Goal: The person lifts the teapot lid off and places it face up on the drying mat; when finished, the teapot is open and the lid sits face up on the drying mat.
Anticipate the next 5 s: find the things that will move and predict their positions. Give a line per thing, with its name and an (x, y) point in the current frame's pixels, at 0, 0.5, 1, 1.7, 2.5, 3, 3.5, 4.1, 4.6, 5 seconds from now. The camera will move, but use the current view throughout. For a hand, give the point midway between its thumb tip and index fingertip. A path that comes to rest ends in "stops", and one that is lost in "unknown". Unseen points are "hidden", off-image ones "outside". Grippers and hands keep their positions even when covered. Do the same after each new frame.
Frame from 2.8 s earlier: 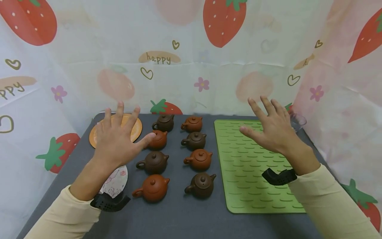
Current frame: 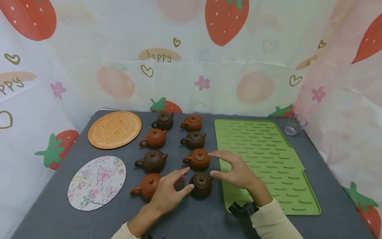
dark brown teapot lid: (202, 181) (202, 181) (201, 180) (201, 179) (201, 176) (203, 173) (207, 168) (223, 164) (240, 167) (250, 172)
left hand: (191, 173) (191, 180) stops
right hand: (206, 161) (199, 169) (197, 173) (198, 175) (203, 172) (201, 164) (205, 165) (218, 161) (234, 164) (243, 167)

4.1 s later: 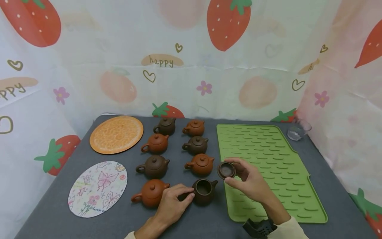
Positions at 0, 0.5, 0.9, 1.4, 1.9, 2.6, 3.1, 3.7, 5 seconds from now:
dark brown teapot lid: (226, 170) (244, 173) (254, 177) (273, 184) (286, 190) (290, 196) (292, 199) stops
left hand: (194, 187) (194, 187) (194, 187) (194, 187) (194, 187) (194, 187) (194, 187) (193, 187) (163, 170)
right hand: (220, 166) (237, 169) (247, 173) (264, 178) (275, 183) (278, 189) (281, 192) (282, 193) (279, 171)

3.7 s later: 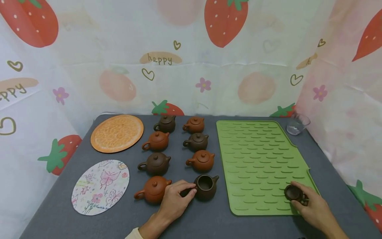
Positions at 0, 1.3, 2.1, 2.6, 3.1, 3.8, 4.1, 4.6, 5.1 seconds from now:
left hand: (195, 183) (165, 167) (142, 171) (144, 179) (146, 185) stops
right hand: (282, 187) (279, 165) (256, 160) (242, 158) (222, 160) (189, 163) (177, 166) (160, 173) (155, 177)

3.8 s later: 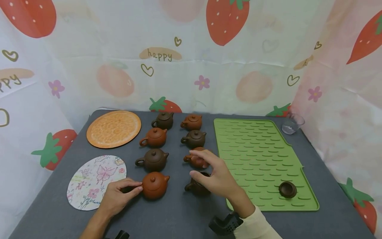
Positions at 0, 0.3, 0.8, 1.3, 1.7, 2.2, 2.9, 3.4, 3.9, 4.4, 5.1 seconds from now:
red clay teapot lid: (153, 180) (153, 180) (153, 180) (153, 180) (153, 180) (152, 180) (150, 178) (153, 177) (155, 173) (163, 172) (183, 167)
right hand: (188, 159) (175, 162) (159, 169) (153, 173) (152, 176) (151, 175) (155, 172) (159, 173) (159, 163) (163, 166) (180, 163)

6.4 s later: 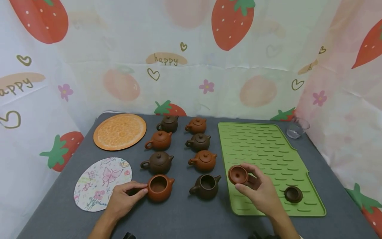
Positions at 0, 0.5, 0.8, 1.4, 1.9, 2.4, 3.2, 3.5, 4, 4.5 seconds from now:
red clay teapot lid: (238, 175) (251, 182) (255, 186) (256, 192) (257, 195) (257, 195) (260, 195) stops
left hand: (149, 183) (149, 183) (149, 183) (149, 183) (149, 183) (149, 183) (149, 183) (149, 183) (146, 177) (164, 158)
right hand: (232, 171) (244, 176) (247, 179) (248, 184) (248, 188) (250, 188) (252, 187) (252, 188) (262, 176) (258, 161)

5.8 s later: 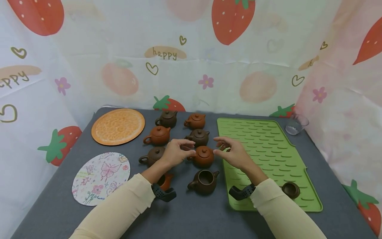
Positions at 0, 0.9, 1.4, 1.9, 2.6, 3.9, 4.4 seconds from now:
red clay teapot lid: (204, 153) (203, 152) (203, 151) (203, 147) (211, 140) (245, 141) (261, 144)
right hand: (209, 143) (198, 147) (199, 147) (203, 144) (209, 134) (237, 140) (251, 142)

